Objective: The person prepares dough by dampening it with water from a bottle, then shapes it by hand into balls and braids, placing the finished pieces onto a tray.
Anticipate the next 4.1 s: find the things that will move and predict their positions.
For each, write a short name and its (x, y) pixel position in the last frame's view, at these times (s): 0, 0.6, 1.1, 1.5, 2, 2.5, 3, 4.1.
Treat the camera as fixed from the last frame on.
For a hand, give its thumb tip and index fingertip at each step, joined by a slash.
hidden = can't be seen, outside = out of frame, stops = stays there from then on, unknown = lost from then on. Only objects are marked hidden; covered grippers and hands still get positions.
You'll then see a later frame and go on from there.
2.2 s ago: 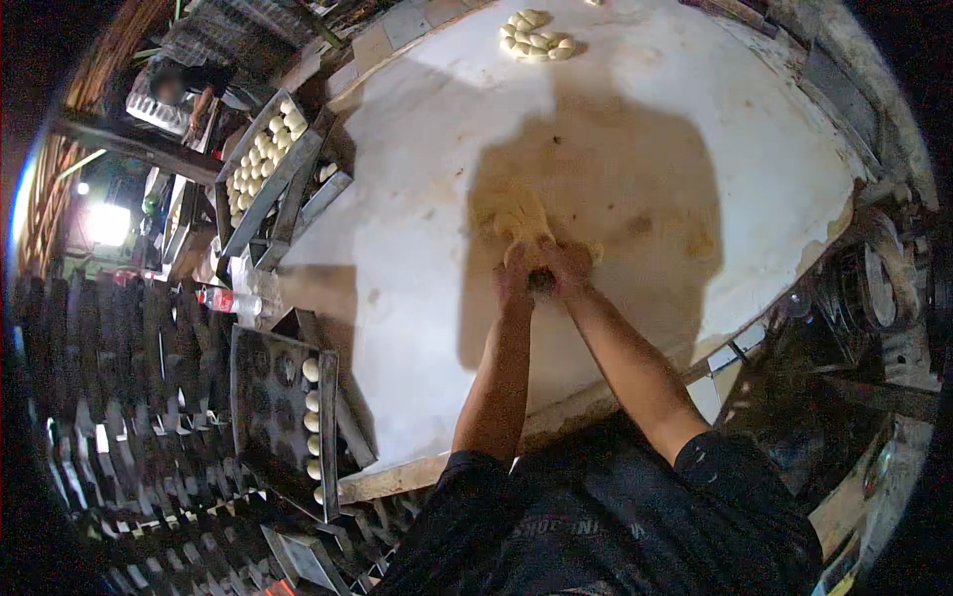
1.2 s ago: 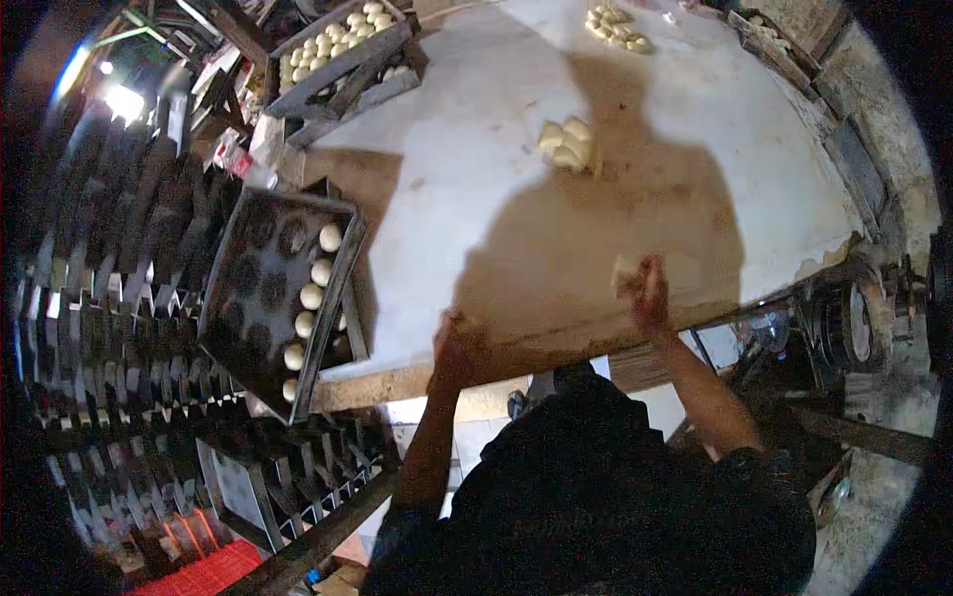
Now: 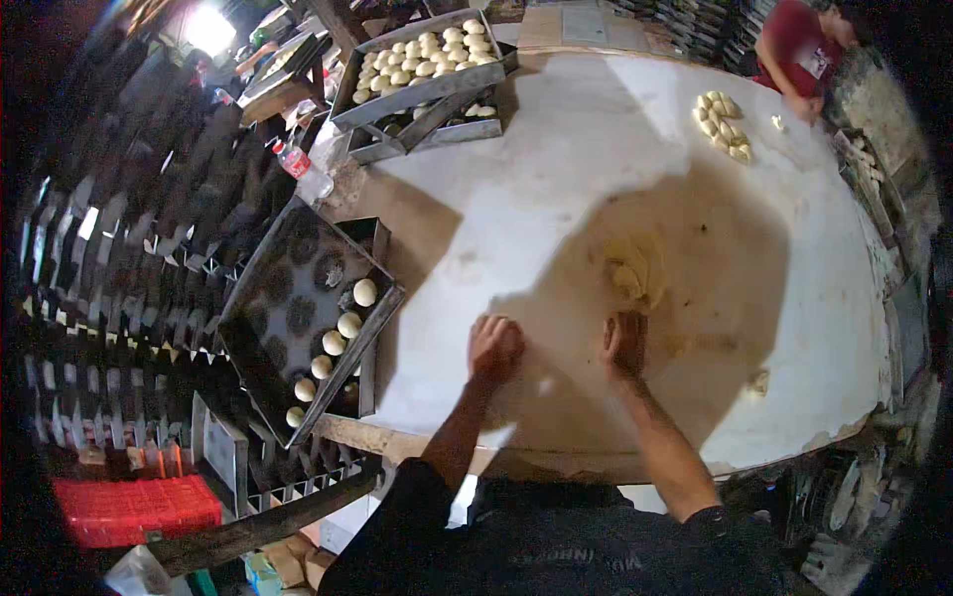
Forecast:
dough ball: hidden (433, 375) (505, 436) (491, 389) (480, 347) hidden hidden (283, 394)
dough ball: hidden hidden hidden hidden hidden hidden (545, 340) (295, 373)
left hand: (518, 336)/(513, 330) (453, 380)/(457, 356) (509, 442)/(512, 432) (518, 383)/(503, 377) (496, 346)/(485, 339) (489, 344)/(489, 338) (343, 414)/(332, 391) (660, 328)/(639, 307)
right hand: (601, 334)/(600, 338) (464, 381)/(474, 382) (609, 370)/(622, 366) (597, 349)/(598, 335) (649, 358)/(652, 350) (655, 328)/(663, 328) (535, 338)/(535, 333) (649, 242)/(642, 226)

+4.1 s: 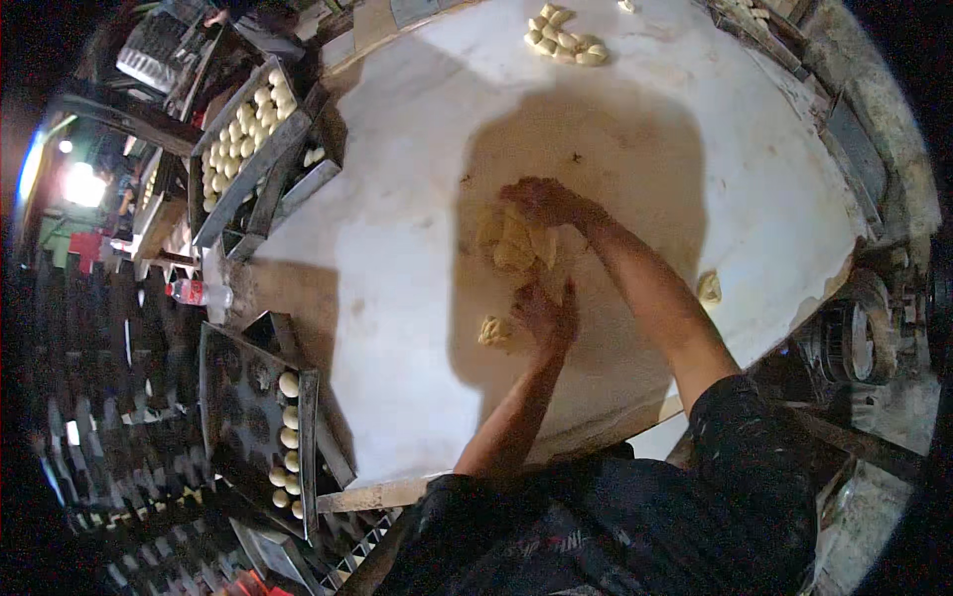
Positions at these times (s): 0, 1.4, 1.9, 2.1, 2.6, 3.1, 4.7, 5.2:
dough ball: (548, 286) (458, 430) hidden hidden hidden hidden hidden hidden
dough ball: hidden (623, 385) (612, 360) hidden hidden hidden hidden (414, 374)
left hand: (560, 284)/(530, 274) (445, 424)/(433, 413) (467, 423)/(463, 417) (460, 373)/(451, 370) (441, 364)/(430, 358) (421, 427)/(404, 396) (412, 371)/(413, 364) (305, 469)/(283, 450)
right hand: (508, 206)/(493, 195) (612, 369)/(623, 358) (601, 363)/(597, 341) (555, 334)/(557, 320) (566, 291)/(571, 288) (430, 426)/(438, 417) (551, 287)/(557, 283) (410, 378)/(411, 364)

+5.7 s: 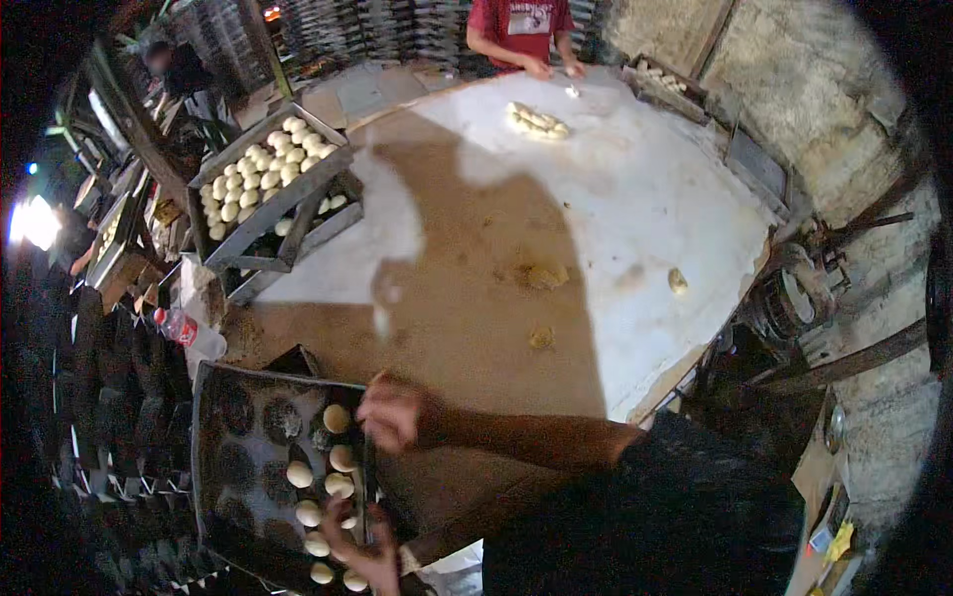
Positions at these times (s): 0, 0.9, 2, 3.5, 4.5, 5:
dough ball: hidden (527, 294) (496, 447) (497, 445) (303, 440) (303, 440)
dough ball: hidden (534, 286) (639, 355) (631, 313) (303, 410) (303, 410)
left hand: (367, 507)/(347, 489) (517, 293)/(521, 296) (505, 437)/(488, 430) (503, 448)/(486, 435) (544, 301)/(517, 282) (561, 397)/(543, 389)
right hand: (376, 429)/(372, 412) (537, 285)/(537, 288) (630, 344)/(635, 335) (613, 301)/(615, 304) (598, 333)/(600, 324) (636, 342)/(634, 333)

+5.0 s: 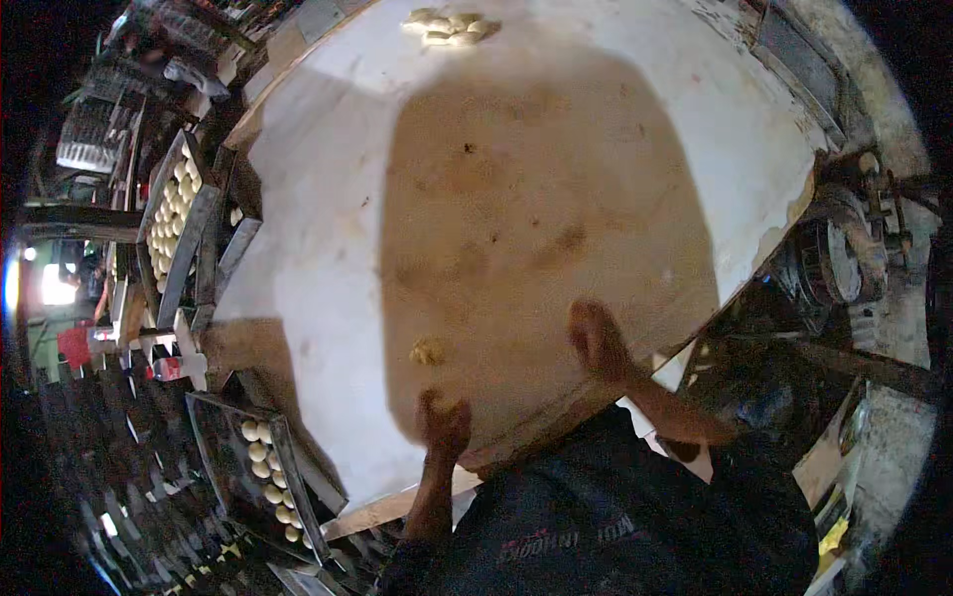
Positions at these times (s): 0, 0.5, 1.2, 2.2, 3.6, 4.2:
dough ball: (442, 405) (402, 423) (358, 441) (260, 544) hidden hidden
dough ball: (581, 337) hidden hidden (254, 517) hidden hidden
dough ball: hidden hidden hidden hidden (453, 73) (384, 271)
left hand: (465, 404)/(445, 395) (476, 401)/(463, 392) (393, 404)/(388, 395) (287, 518)/(278, 511) (458, 93)/(457, 92) (412, 334)/(374, 323)
right hand: (577, 334)/(578, 320) (522, 381)/(519, 362) (537, 279)/(542, 268) (269, 518)/(256, 509) (601, 111)/(608, 110) (455, 174)/(455, 158)

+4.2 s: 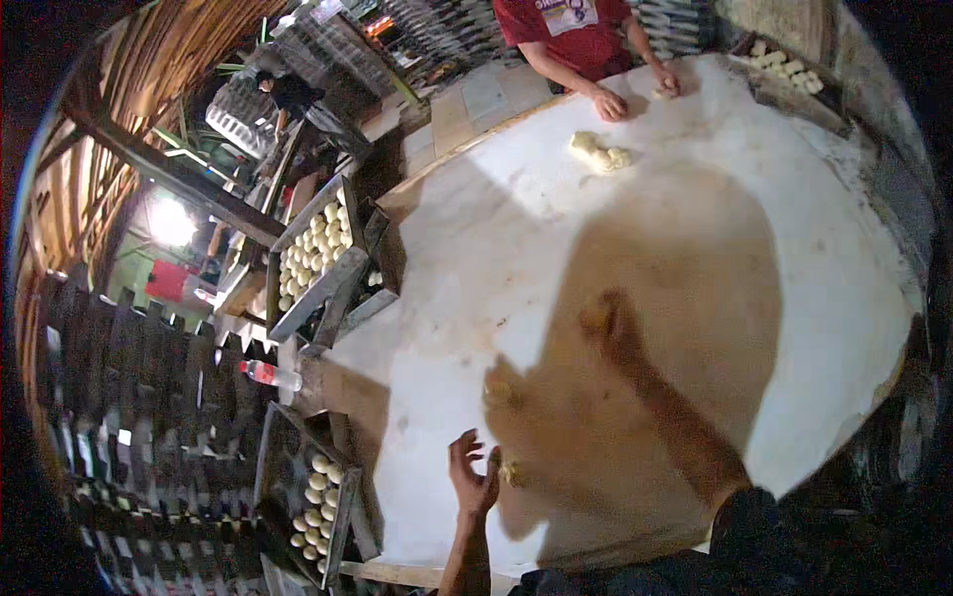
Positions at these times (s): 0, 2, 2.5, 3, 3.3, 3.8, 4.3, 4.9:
dough ball: (499, 387) (460, 518) (377, 509) (314, 495) (302, 493) stops
dough ball: (594, 317) (646, 441) (444, 485) (295, 482) (303, 476) stops
dough ball: hidden hidden hidden hidden hidden hidden (606, 148) (601, 328)
left hand: (504, 450)/(475, 428) (464, 507)/(462, 493) (495, 513)/(494, 498) (313, 498)/(311, 489) (288, 510)/(260, 488) (507, 387)/(502, 364) (618, 155)/(601, 168) (581, 307)/(578, 306)
right hand: (587, 319)/(591, 303) (631, 442)/(633, 433) (640, 415)/(649, 407) (296, 493)/(287, 481) (341, 432)/(334, 418) (616, 391)/(612, 377) (721, 377)/(722, 384) (705, 353)/(712, 337)

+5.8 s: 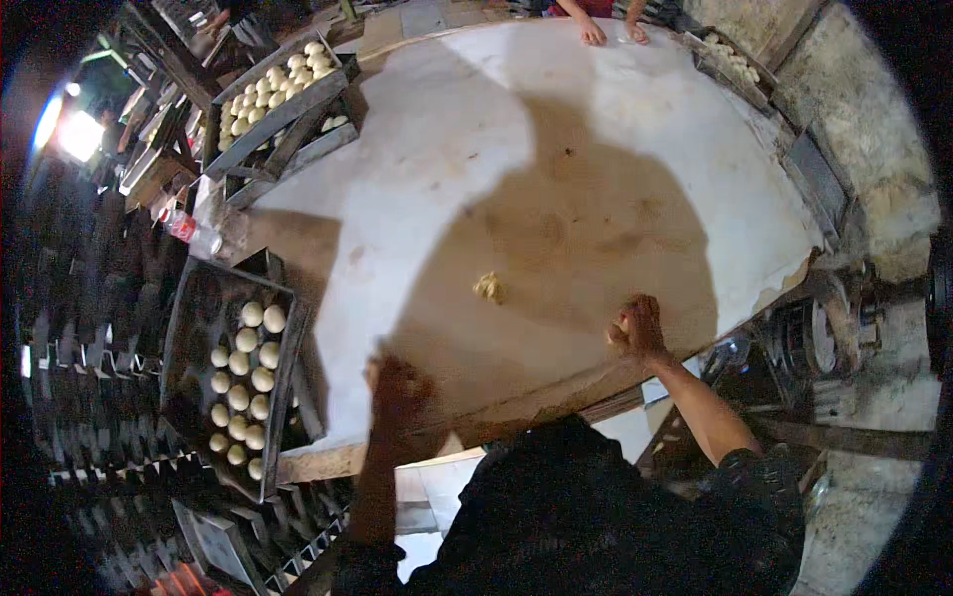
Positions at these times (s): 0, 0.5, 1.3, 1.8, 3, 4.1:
dough ball: (459, 346) (426, 379) hidden hidden hidden (231, 325)
dough ball: (618, 331) hidden hidden hidden hidden (227, 302)
left hand: (420, 377)/(402, 356) (435, 373)/(426, 357) (457, 312)/(454, 306) (436, 349)/(432, 325) (463, 339)/(452, 330) (237, 330)/(227, 313)
right hand: (619, 313)/(629, 308) (599, 313)/(598, 300) (573, 247)/(579, 241) (424, 329)/(433, 325) (553, 319)/(558, 305) (231, 310)/(223, 288)

